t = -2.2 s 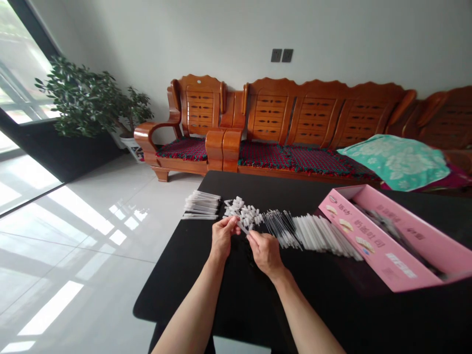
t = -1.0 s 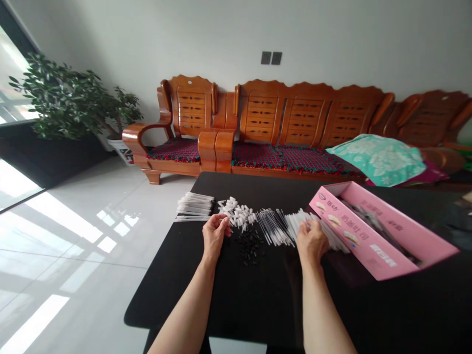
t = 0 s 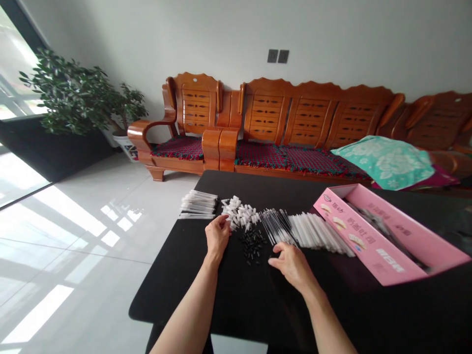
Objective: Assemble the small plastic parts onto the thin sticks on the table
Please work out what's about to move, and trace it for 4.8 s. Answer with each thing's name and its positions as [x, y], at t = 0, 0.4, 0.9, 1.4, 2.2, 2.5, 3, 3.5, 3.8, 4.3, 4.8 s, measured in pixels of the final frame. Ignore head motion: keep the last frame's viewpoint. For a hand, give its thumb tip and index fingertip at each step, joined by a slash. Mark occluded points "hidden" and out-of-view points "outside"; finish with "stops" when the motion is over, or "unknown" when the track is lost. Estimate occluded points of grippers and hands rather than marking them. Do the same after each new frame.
translucent white pen barrel: hidden hidden hidden [198, 216] [200, 228] [227, 220] [236, 222] [231, 219] [233, 221] stops
left hand: [231, 222]/[231, 216] [234, 224]/[236, 218] [233, 224]/[235, 218] [207, 220]/[212, 214] [218, 223]/[220, 223] [243, 225]/[246, 225] [239, 219]/[242, 225] [238, 218]/[238, 220] [237, 218]/[238, 222] stops
right hand: [274, 255]/[275, 251] [261, 247]/[262, 242] [258, 234]/[259, 235] [268, 228]/[265, 228] [264, 230]/[261, 229] [258, 231]/[254, 229] [260, 231]/[255, 226] [256, 230]/[250, 230] [252, 232]/[248, 235] stops

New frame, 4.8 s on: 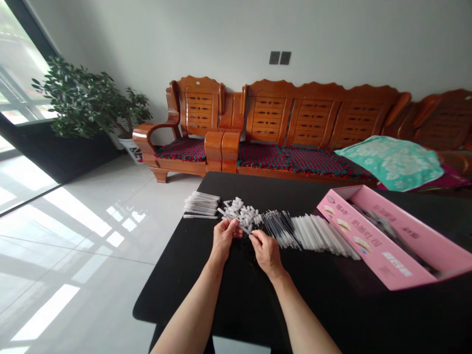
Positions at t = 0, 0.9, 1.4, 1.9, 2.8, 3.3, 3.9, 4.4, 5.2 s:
translucent white pen barrel: [236, 223] [235, 223] [235, 222] [235, 223] [226, 218] [218, 218] [243, 224] [244, 229] [244, 230]
left hand: [239, 220]/[239, 225] [239, 219]/[238, 225] [239, 219]/[238, 225] [238, 219]/[238, 224] [232, 217]/[232, 220] [225, 215]/[227, 216] [243, 223]/[246, 217] [239, 221]/[241, 220] [236, 218]/[238, 220]
right hand: [252, 235]/[249, 236] [251, 235]/[249, 236] [251, 236]/[250, 235] [250, 236]/[250, 237] [256, 235]/[253, 237] [297, 232]/[295, 234] [254, 236]/[252, 242] [257, 235]/[251, 246] [252, 237]/[251, 247]

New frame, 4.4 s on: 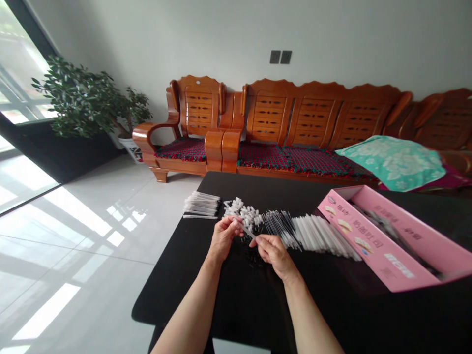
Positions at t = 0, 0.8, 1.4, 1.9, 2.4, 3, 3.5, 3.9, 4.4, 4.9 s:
translucent white pen barrel: [244, 229] [244, 230] [244, 232] [245, 232] [284, 227] [316, 228] [317, 230] hidden hidden hidden
left hand: [239, 221]/[241, 220] [236, 218]/[238, 220] [236, 219]/[238, 221] [229, 215]/[231, 218] [238, 219]/[239, 219] [236, 220]/[234, 218] [234, 219]/[230, 218] [232, 222]/[228, 215] [232, 222]/[231, 216] [209, 221]/[213, 215]
right hand: [257, 236]/[251, 246] [252, 238]/[251, 248] [252, 238]/[249, 247] [254, 238]/[252, 247] [285, 228]/[283, 227] [316, 229]/[316, 227] [315, 232]/[315, 229] [309, 229]/[308, 225] [283, 226]/[281, 223] [283, 229]/[281, 225]

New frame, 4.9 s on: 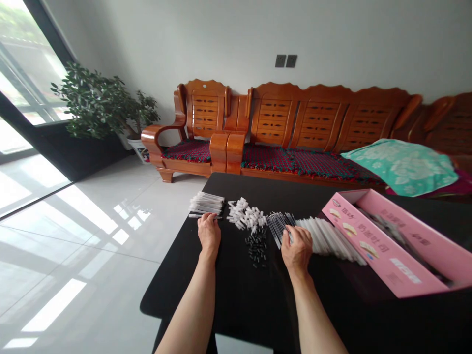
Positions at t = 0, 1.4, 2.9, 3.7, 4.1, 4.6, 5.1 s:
translucent white pen barrel: [206, 216] [240, 222] stops
left hand: [214, 220]/[218, 215] [241, 218]/[243, 222] stops
right hand: [287, 230]/[285, 226] [261, 234]/[257, 232] stops

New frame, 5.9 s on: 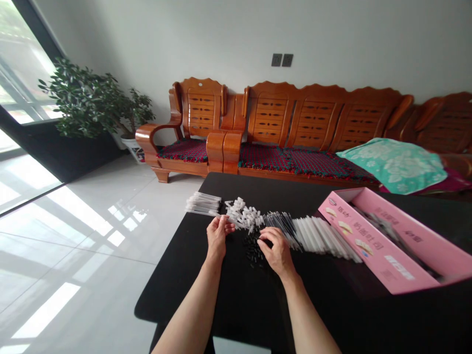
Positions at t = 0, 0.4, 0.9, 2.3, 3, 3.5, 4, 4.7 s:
translucent white pen barrel: [223, 218] [235, 221] [212, 216] [243, 230] [243, 227] [250, 231] [323, 229] hidden
left hand: [227, 214]/[227, 218] [236, 218]/[238, 220] [213, 212]/[215, 215] [240, 220]/[244, 221] [235, 216]/[238, 216] [227, 212]/[229, 213] [242, 221]/[239, 220] [240, 224]/[237, 217]
right hand: [260, 238]/[260, 240] [257, 234]/[251, 234] [278, 233]/[274, 234] [252, 236]/[248, 244] [250, 232]/[247, 238] [255, 234]/[252, 237] [325, 231]/[324, 227] [302, 229]/[301, 223]

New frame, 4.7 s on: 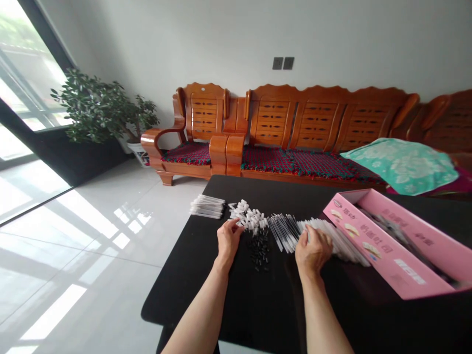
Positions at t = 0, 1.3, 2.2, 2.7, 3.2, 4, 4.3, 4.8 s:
translucent white pen barrel: hidden [207, 228] [236, 231] [234, 230] [236, 223] [240, 226] stops
thin pen refill: [308, 235] [302, 238] [277, 232] [275, 232] [259, 231] hidden hidden hidden
left hand: [243, 227]/[241, 220] [218, 226]/[221, 225] [244, 228]/[250, 225] [242, 228]/[247, 222] [241, 220]/[243, 222] stops
right hand: [307, 231]/[305, 225] [302, 232]/[299, 227] [277, 232]/[274, 230] [276, 232]/[273, 231] [261, 237]/[258, 232] [260, 238]/[258, 244] stops

